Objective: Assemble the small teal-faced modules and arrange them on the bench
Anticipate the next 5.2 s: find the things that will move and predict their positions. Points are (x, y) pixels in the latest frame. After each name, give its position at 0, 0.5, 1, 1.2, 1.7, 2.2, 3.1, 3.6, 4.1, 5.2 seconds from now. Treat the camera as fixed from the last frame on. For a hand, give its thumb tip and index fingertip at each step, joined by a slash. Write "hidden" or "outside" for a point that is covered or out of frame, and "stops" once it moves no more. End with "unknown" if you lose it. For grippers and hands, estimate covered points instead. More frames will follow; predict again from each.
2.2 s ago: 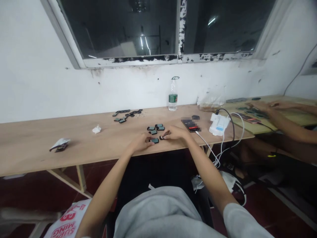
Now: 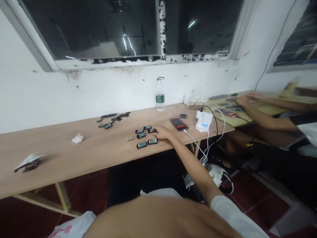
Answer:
teal-faced black module: (152, 131) (156, 130) (155, 129) (153, 128) (143, 130) (142, 131) (140, 137) (154, 135) (152, 137) (152, 137)
right hand: (154, 134)/(151, 132) (156, 134)/(154, 128) (155, 130)/(152, 129) (153, 129)/(149, 127) (143, 130)/(140, 129) (142, 130)/(139, 129) (139, 138)/(136, 135) (155, 134)/(155, 132) (145, 135)/(145, 136) (138, 133)/(136, 132)

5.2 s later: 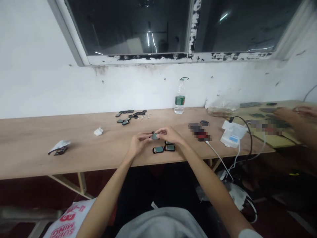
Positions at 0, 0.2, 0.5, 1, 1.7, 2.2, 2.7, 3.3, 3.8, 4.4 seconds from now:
left hand: (152, 139)/(152, 136) (152, 141)/(148, 138) (152, 141)/(151, 136) (148, 141)/(150, 140) (148, 137)/(150, 134) (147, 136)/(147, 134) (149, 140)/(148, 135) (149, 143)/(150, 142) (160, 128)/(161, 127) (162, 128)/(162, 127)

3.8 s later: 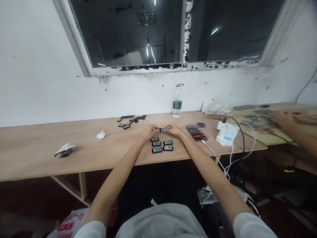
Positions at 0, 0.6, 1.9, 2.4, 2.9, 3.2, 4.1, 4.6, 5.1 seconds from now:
teal-faced black module: (155, 139) (155, 139) (155, 139) (155, 139) (155, 139) (155, 139) (155, 139) (155, 139) (155, 132)
teal-faced black module: (162, 130) (163, 128) (166, 138) stops
right hand: (163, 131)/(165, 129) (163, 129)/(163, 128) (166, 134)/(168, 135) (166, 136)/(166, 135) (166, 133)/(167, 134) (165, 139)/(163, 136) (159, 135)/(158, 133) (157, 139)/(155, 136) (156, 133)/(157, 131)

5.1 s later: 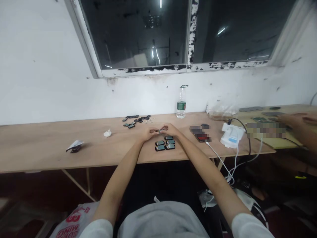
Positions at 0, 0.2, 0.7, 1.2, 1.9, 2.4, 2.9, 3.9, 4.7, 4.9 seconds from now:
teal-faced black module: (168, 138) (168, 138) (168, 138) (168, 138) (168, 138) (169, 137) (166, 133) (164, 131) stops
left hand: (159, 132)/(160, 132) (159, 133)/(160, 130) (158, 134)/(162, 130) (159, 131)/(161, 131) (153, 130)/(153, 131) (155, 135)/(153, 133) (158, 130)/(157, 131) (162, 134)/(163, 132) stops
right hand: (160, 133)/(160, 131) (160, 132)/(160, 130) (161, 130)/(161, 130) (161, 129)/(162, 130) (159, 136)/(161, 135) (168, 137)/(168, 136) (166, 135)/(165, 132) (163, 132)/(163, 130) (163, 129)/(163, 128) (164, 129)/(163, 128)

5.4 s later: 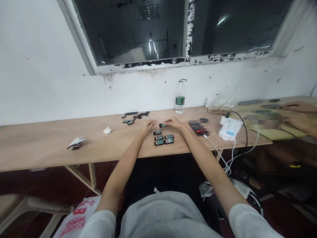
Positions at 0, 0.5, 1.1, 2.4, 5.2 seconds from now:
teal-faced black module: (169, 136) (169, 136) (169, 137) (163, 125) hidden
teal-faced black module: (163, 125) (167, 130) stops
left hand: (155, 123)/(156, 122) (150, 131)/(149, 128) (152, 131)/(152, 129) (160, 127)/(161, 124) unknown
right hand: (163, 125)/(163, 124) (168, 129)/(168, 129) (172, 136)/(170, 135) (163, 123)/(164, 122) (162, 135)/(157, 137)

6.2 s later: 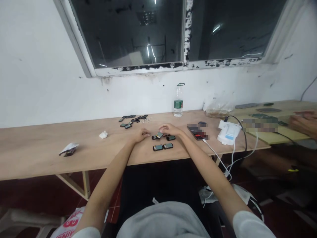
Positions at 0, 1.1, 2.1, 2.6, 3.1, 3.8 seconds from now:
teal-faced black module: (168, 145) (168, 145) (168, 145) (168, 145) (167, 145) (162, 140)
left hand: (151, 135)/(150, 134) (156, 132)/(159, 130) (142, 134)/(139, 133) (147, 137)/(146, 133) (156, 138)/(157, 139) (161, 146)/(166, 142)
right hand: (159, 133)/(159, 130) (160, 128)/(158, 127) (159, 136)/(158, 135) (159, 131)/(159, 134) (168, 148)/(168, 145) (164, 143)/(162, 141)

